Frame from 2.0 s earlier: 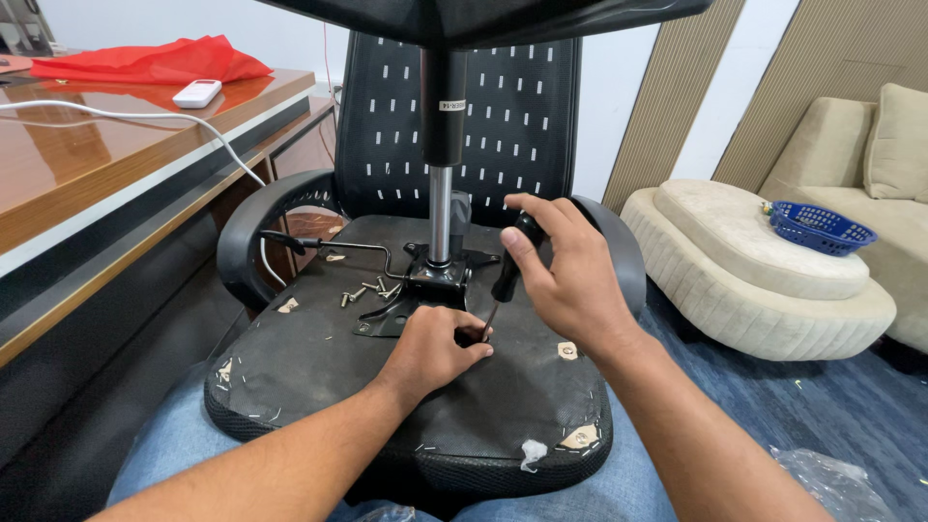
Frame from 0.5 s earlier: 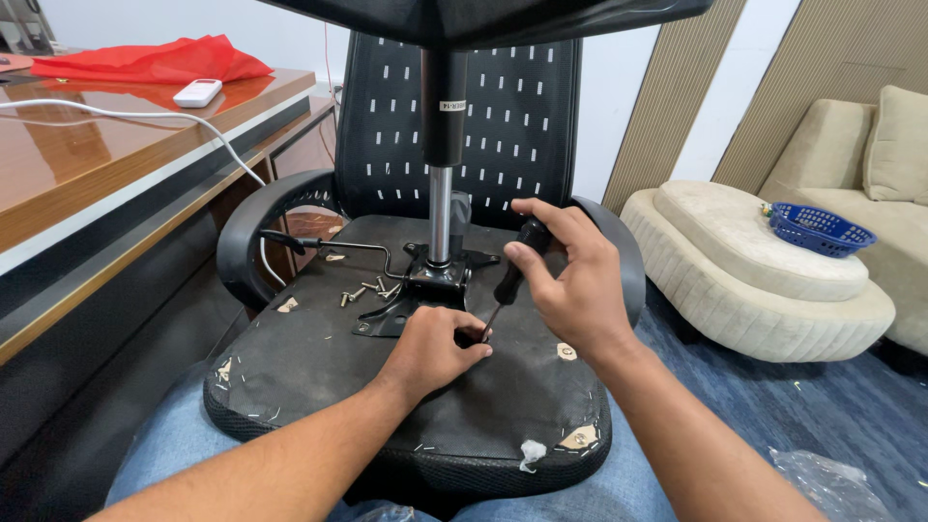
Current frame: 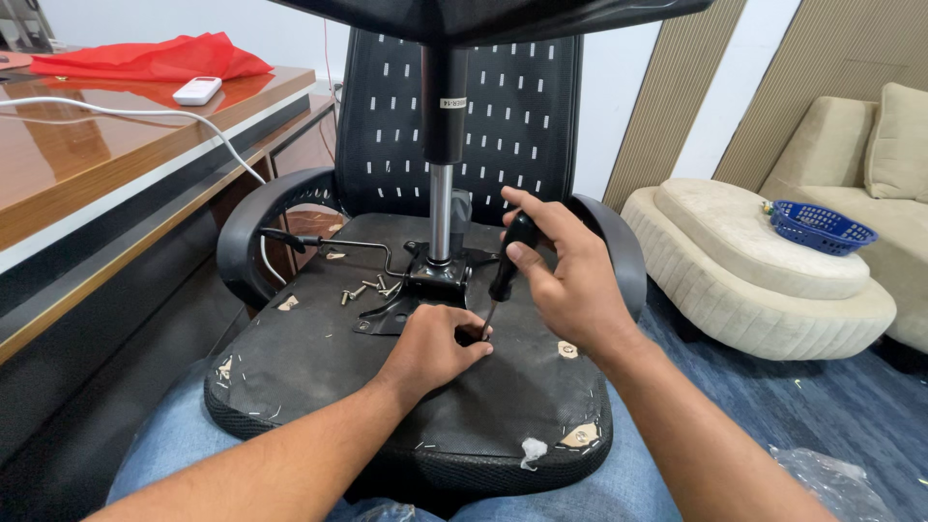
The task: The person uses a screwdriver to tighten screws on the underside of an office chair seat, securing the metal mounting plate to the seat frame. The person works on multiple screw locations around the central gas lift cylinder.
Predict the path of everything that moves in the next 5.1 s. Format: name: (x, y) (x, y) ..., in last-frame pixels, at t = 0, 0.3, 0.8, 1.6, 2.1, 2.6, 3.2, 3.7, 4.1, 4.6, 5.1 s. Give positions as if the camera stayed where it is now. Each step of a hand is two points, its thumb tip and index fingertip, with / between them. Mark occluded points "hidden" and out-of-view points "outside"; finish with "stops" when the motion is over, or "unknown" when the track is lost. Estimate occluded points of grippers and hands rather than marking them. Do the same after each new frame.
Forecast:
right hand: (507, 250)/(502, 192) (504, 244)/(503, 199) (508, 250)/(514, 204) (511, 251)/(503, 198) (503, 253)/(494, 195) (513, 251)/(506, 201) (518, 244)/(511, 195) (519, 241)/(513, 199) (506, 249)/(514, 209) (508, 254)/(506, 210) (510, 252)/(505, 201)

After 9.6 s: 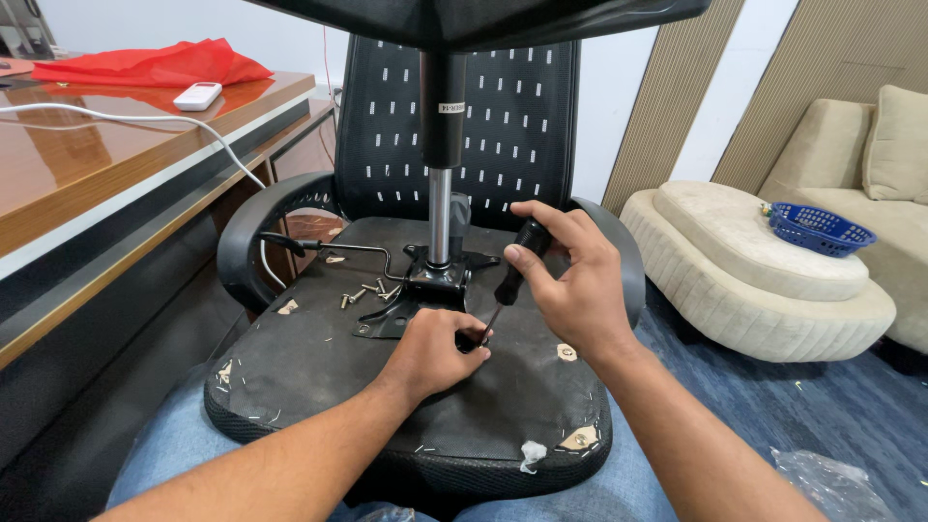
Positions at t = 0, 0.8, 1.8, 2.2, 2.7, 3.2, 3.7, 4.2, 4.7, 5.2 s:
black-handled screwdriver: (513, 277) (507, 275) (503, 275) (503, 277) (498, 282) (496, 285) (498, 284) (484, 285) (470, 279) (443, 274)
small silver screw: (357, 296) (357, 296) (357, 296) (357, 296) (355, 302) (354, 308) (354, 313) (353, 301) (355, 300) (363, 323)
left hand: (485, 352)/(488, 331) (483, 353)/(486, 332) (475, 349)/(486, 329) (478, 350)/(485, 327) (404, 312)/(414, 289) (340, 325)/(361, 306) (341, 318)/(360, 305) (347, 303)/(348, 294) (347, 298)/(349, 290) (361, 321)/(366, 311)
right hand: (511, 252)/(518, 208) (517, 253)/(508, 193) (495, 259)/(501, 205) (497, 255)/(505, 200) (494, 261)/(502, 208) (491, 264)/(499, 211) (493, 262)/(502, 211) (476, 268)/(480, 211) (464, 258)/(472, 206) (444, 255)/(462, 208)

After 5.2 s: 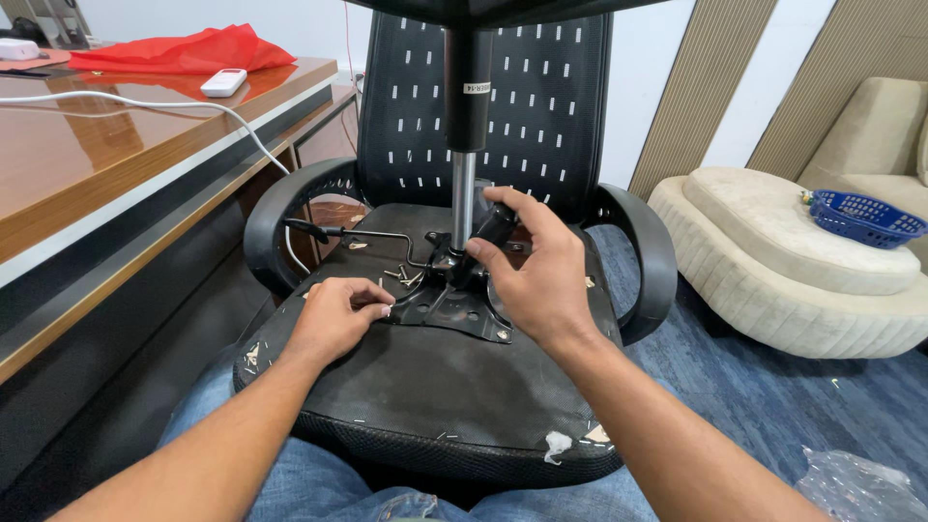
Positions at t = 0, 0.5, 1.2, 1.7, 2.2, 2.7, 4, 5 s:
black-handled screwdriver: (468, 262) (438, 249) (423, 254) (422, 255) (414, 257) (413, 246) (408, 239) (394, 239)
right hand: (470, 243)/(489, 195) (437, 231)/(453, 181) (421, 243)/(431, 191) (419, 244)/(429, 190) (416, 252)/(411, 194) (423, 220)/(418, 159) (408, 210)/(407, 165) (385, 205)/(391, 165)

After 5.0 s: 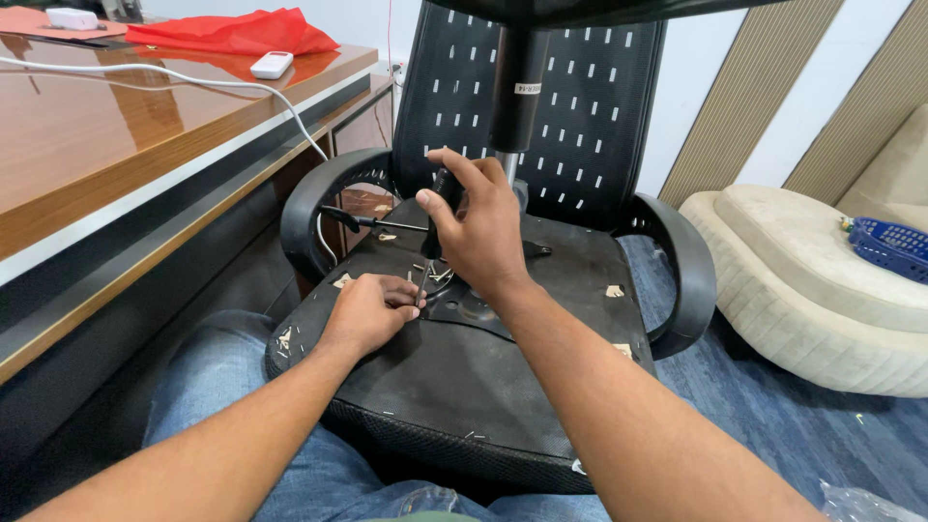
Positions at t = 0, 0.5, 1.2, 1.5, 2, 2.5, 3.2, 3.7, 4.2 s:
black-handled screwdriver: (434, 235) (435, 237) (434, 234) (434, 236) (428, 235) (430, 234) (428, 236) (418, 223) (419, 206)
left hand: (413, 313)/(417, 297) (417, 313)/(417, 295) (419, 312)/(418, 296) (421, 310)/(417, 296) (418, 307)/(418, 292) (412, 308)/(419, 292) (410, 308)/(419, 293) (414, 298)/(420, 283) (419, 295)/(418, 278)
right hand: (428, 200)/(437, 162) (430, 197)/(439, 168) (436, 189)/(432, 154) (435, 182)/(436, 146) (418, 177)/(415, 136) (428, 180)/(427, 136) (421, 198)/(425, 164) (403, 187)/(401, 147) (398, 166)/(399, 131)

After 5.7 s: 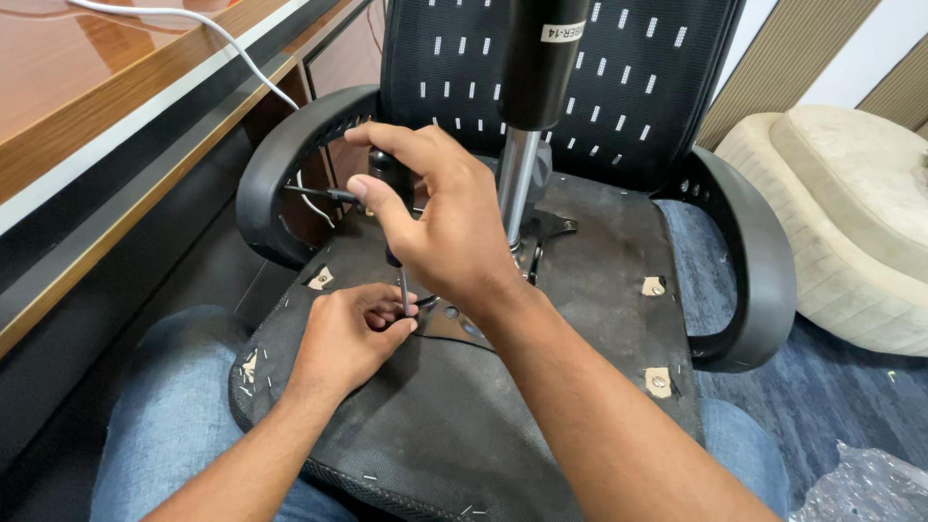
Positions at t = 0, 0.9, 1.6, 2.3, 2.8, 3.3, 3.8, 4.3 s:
right hand: (360, 183)/(356, 133) (387, 175)/(379, 116) (385, 170)/(373, 126) (360, 177)/(364, 130) (374, 175)/(394, 131) (363, 184)/(373, 141) (375, 177)/(376, 133) (379, 168)/(371, 135)

